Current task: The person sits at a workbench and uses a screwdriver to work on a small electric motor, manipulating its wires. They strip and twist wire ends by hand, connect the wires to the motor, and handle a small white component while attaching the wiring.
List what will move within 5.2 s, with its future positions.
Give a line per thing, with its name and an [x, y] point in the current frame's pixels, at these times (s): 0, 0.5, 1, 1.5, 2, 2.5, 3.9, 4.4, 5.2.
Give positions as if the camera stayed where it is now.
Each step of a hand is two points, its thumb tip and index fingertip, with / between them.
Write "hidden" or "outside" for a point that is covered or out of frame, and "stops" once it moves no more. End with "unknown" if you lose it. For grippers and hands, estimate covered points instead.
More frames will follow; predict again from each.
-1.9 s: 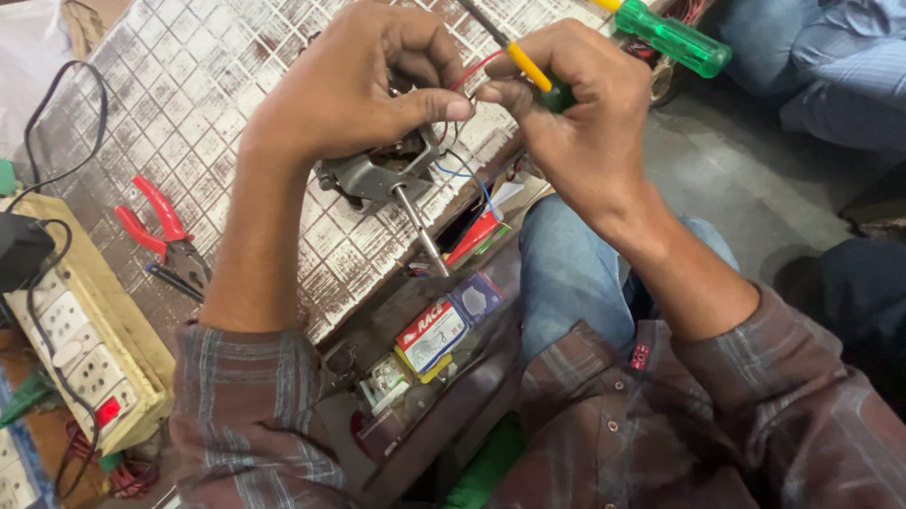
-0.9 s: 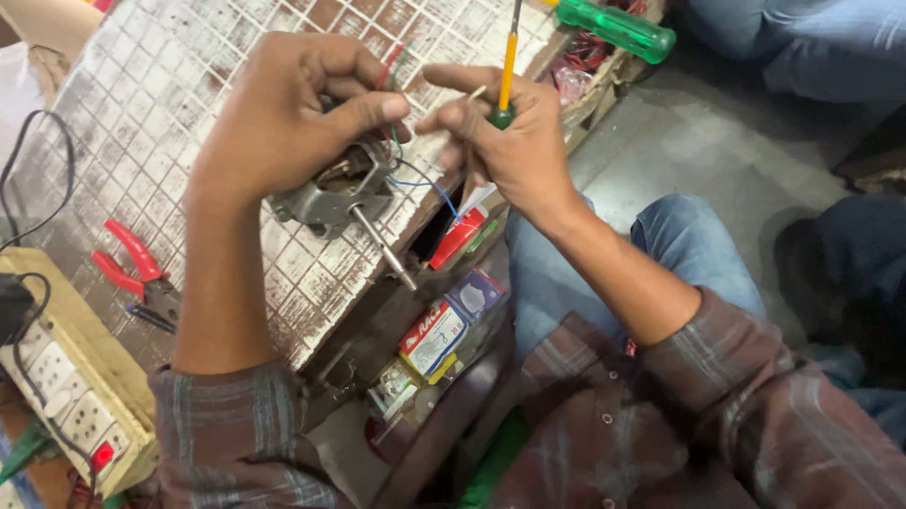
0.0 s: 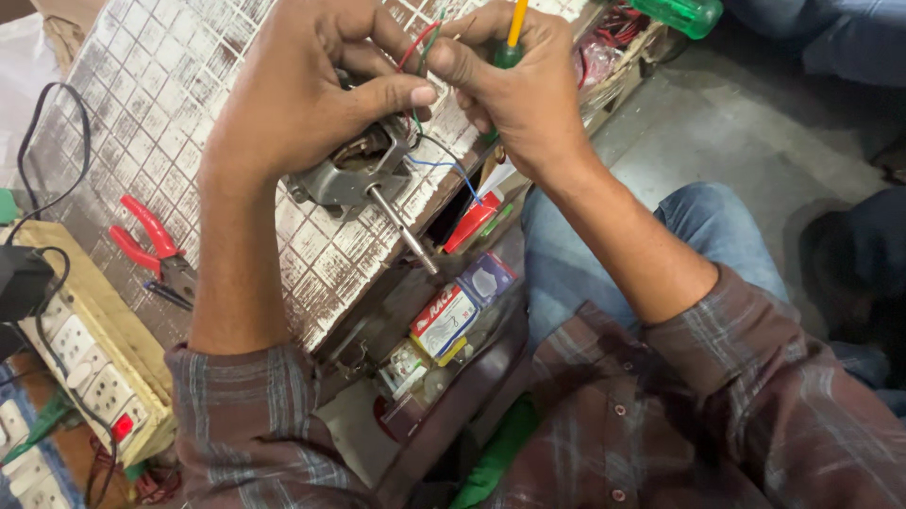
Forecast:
small screwdriver with green handle and yellow sleeve: [515, 25] [509, 34] [505, 37] [494, 35] [506, 153] [525, 181] [508, 104] [514, 73] [517, 83]
left hand: [426, 90]/[402, 70] [425, 98]/[410, 78] [421, 98]/[408, 82] [421, 123]/[407, 110] [425, 120]/[409, 102] [427, 115]/[413, 97] [425, 83]/[410, 53] [416, 101]/[392, 85] [429, 138]/[419, 102]
right hand: [435, 49]/[441, 48] [429, 61]/[425, 53] [424, 65]/[422, 63] [421, 57]/[419, 57] [442, 191]/[452, 183] [468, 208]/[478, 210] [443, 105]/[453, 142] [430, 90]/[452, 84] [426, 118]/[441, 98]

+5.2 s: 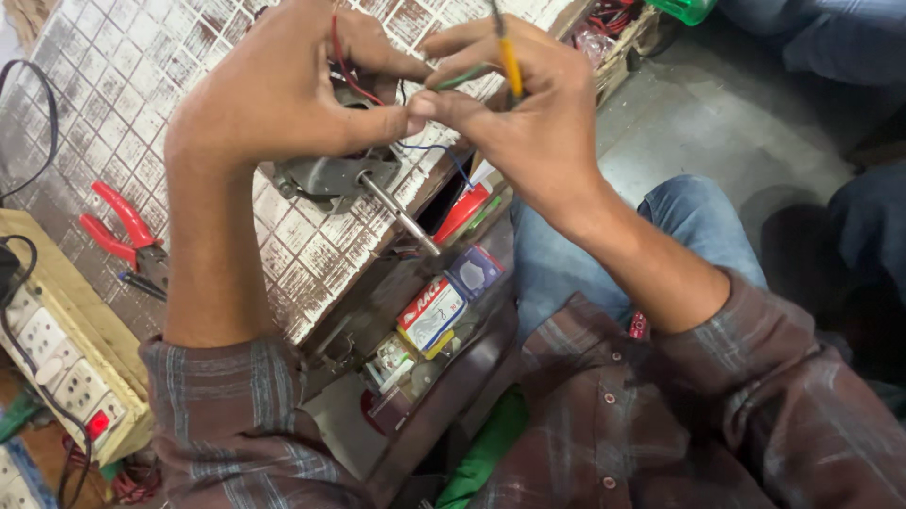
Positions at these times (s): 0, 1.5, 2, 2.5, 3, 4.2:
small screwdriver with green handle and yellow sleeve: [511, 68] [559, 135] [505, 184] [493, 199] [489, 126] [589, 171]
left hand: [420, 125]/[410, 87] [409, 109]/[391, 94] [392, 110]/[374, 91] [384, 102]/[360, 92] [404, 98]/[389, 88] [400, 99]/[383, 86]
right hand: [417, 102]/[433, 83] [489, 154]/[491, 138] [461, 195]/[448, 214] [449, 213]/[445, 221] [511, 150]/[493, 104] [587, 211]/[592, 171]

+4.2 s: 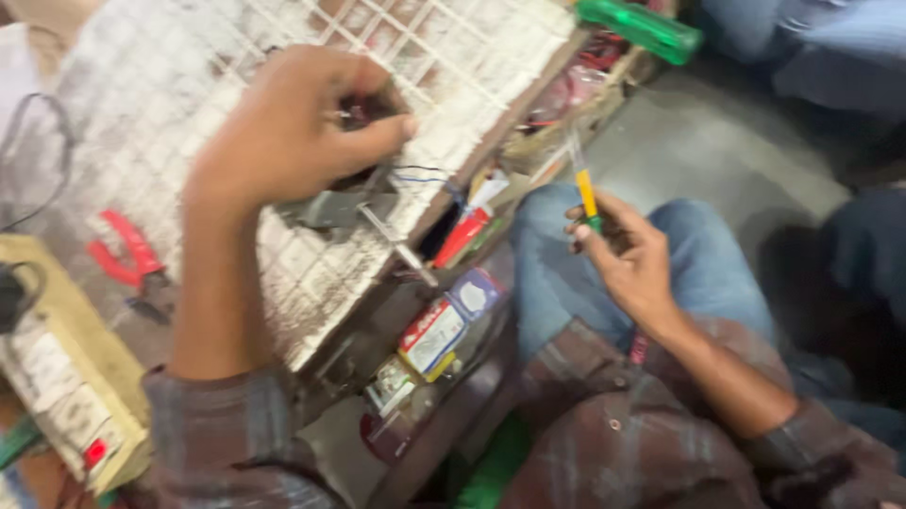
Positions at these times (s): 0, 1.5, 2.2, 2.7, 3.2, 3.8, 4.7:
small screwdriver with green handle and yellow sleeve: [586, 195] [602, 165] [639, 104] [631, 123] [593, 46] outside [599, 66]
small electric motor with coloured wires: [340, 191] [373, 179] stops
left hand: [402, 131]/[385, 118] [438, 124]/[424, 97] [427, 80]/[422, 73] [425, 74]/[410, 67] [451, 104]/[415, 69] [448, 96]/[440, 78] [447, 122]/[435, 78]
right hand: [585, 234]/[589, 195] [619, 202]/[633, 168] [687, 153]/[712, 112] [658, 173]/[664, 119] [538, 71]/[540, 28] outside [528, 68]/[543, 73]

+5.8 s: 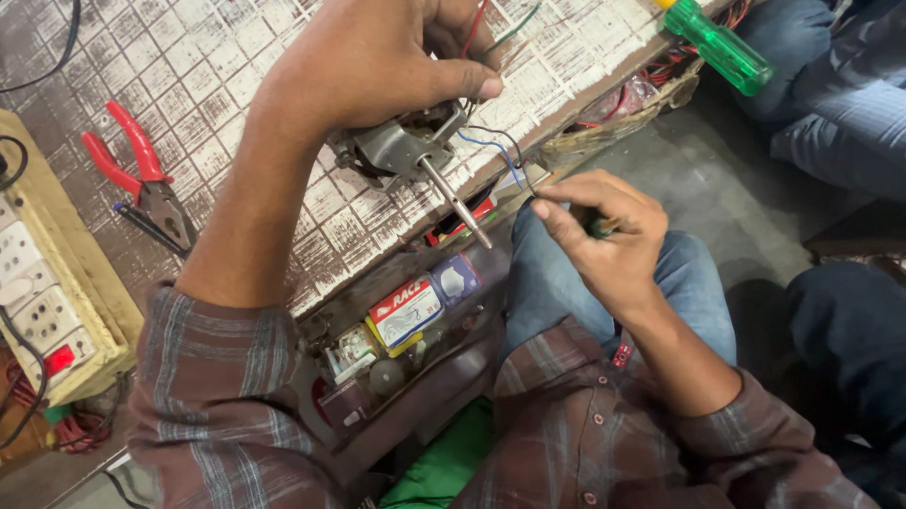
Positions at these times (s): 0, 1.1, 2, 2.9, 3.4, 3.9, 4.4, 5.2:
small screwdriver with green handle and yellow sleeve: [606, 226] [617, 184] [598, 205] [603, 208] [590, 221] [588, 223] [600, 221] [642, 193]
left hand: [492, 89]/[481, 63] [491, 89]/[462, 52] [492, 84]/[472, 52] stops
right hand: [538, 209]/[550, 191] [534, 210]/[548, 170] [526, 217]/[528, 210] [529, 220]/[535, 217] [515, 232]/[515, 229] [513, 233]/[513, 229] [521, 228]/[526, 219] [569, 191]/[568, 184]

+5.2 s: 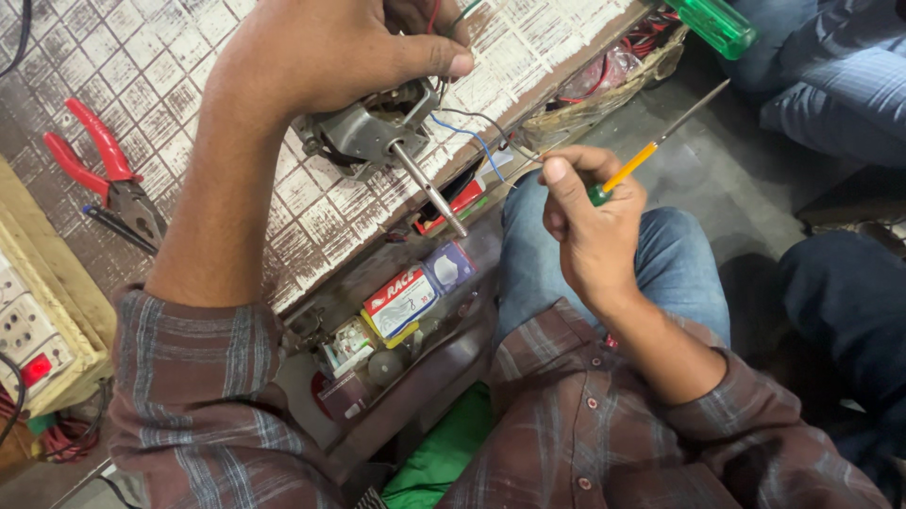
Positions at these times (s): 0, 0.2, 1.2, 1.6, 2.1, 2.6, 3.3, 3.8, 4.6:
small screwdriver with green handle and yellow sleeve: [628, 168] [629, 169] [626, 173] [624, 173] [622, 173] [620, 174] [605, 173] [597, 176] [596, 178]
left hand: [466, 67]/[446, 33] [464, 67]/[447, 37] [464, 67]/[438, 31] [468, 68]/[440, 29] [466, 68]/[439, 30] [466, 70]/[443, 31] [470, 48]/[439, 39] [467, 52]/[416, 64] [462, 57]/[443, 53]
right hand: [555, 170]/[553, 163] [557, 167]/[554, 161] [553, 173]/[553, 166] [550, 175]/[550, 168] [547, 176]/[548, 169] [548, 176]/[546, 168] [535, 179]/[537, 171] [527, 181]/[527, 176] [526, 183]/[527, 176]

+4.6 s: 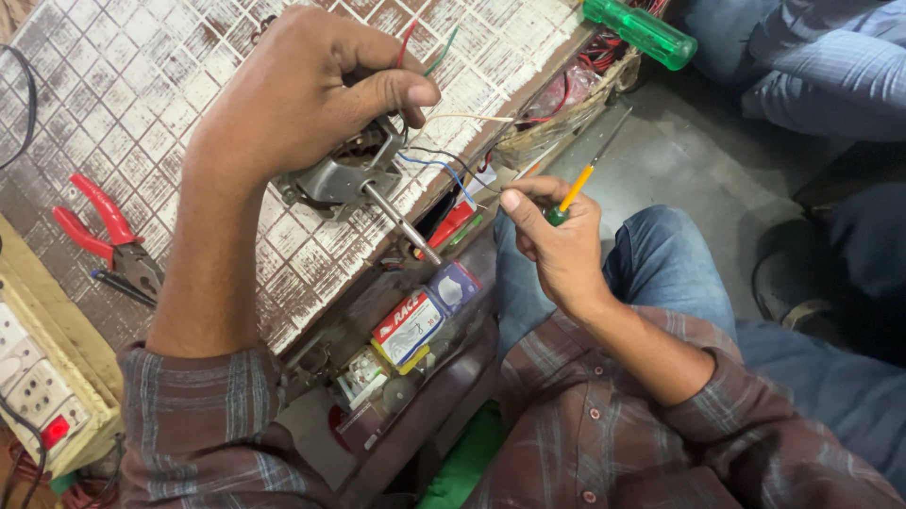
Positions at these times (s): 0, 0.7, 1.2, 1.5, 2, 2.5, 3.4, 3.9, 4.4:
small screwdriver with green handle and yellow sleeve: [576, 188] [594, 180] [615, 119] [612, 29] [576, 5] [629, 106] [557, 189] [547, 211] [657, 243]
small electric motor with coloured wires: [343, 165] [344, 164] [344, 164] [345, 164] [346, 166] [352, 165] stops
left hand: [428, 94]/[411, 92] [429, 89]/[413, 91] [430, 91]/[412, 91] [435, 98]/[415, 89] [436, 101]/[408, 95] [440, 89]/[417, 78] [445, 75]/[405, 71] [441, 68]/[403, 67] [440, 71]/[392, 71]
right hand: [510, 200]/[511, 194] [532, 192]/[526, 177] [534, 135]/[532, 108] [507, 49]/[513, 37] [467, 22]/[473, 13] [551, 117]/[547, 109] [504, 196]/[499, 208] [499, 225]/[491, 224] [679, 265]/[684, 240]

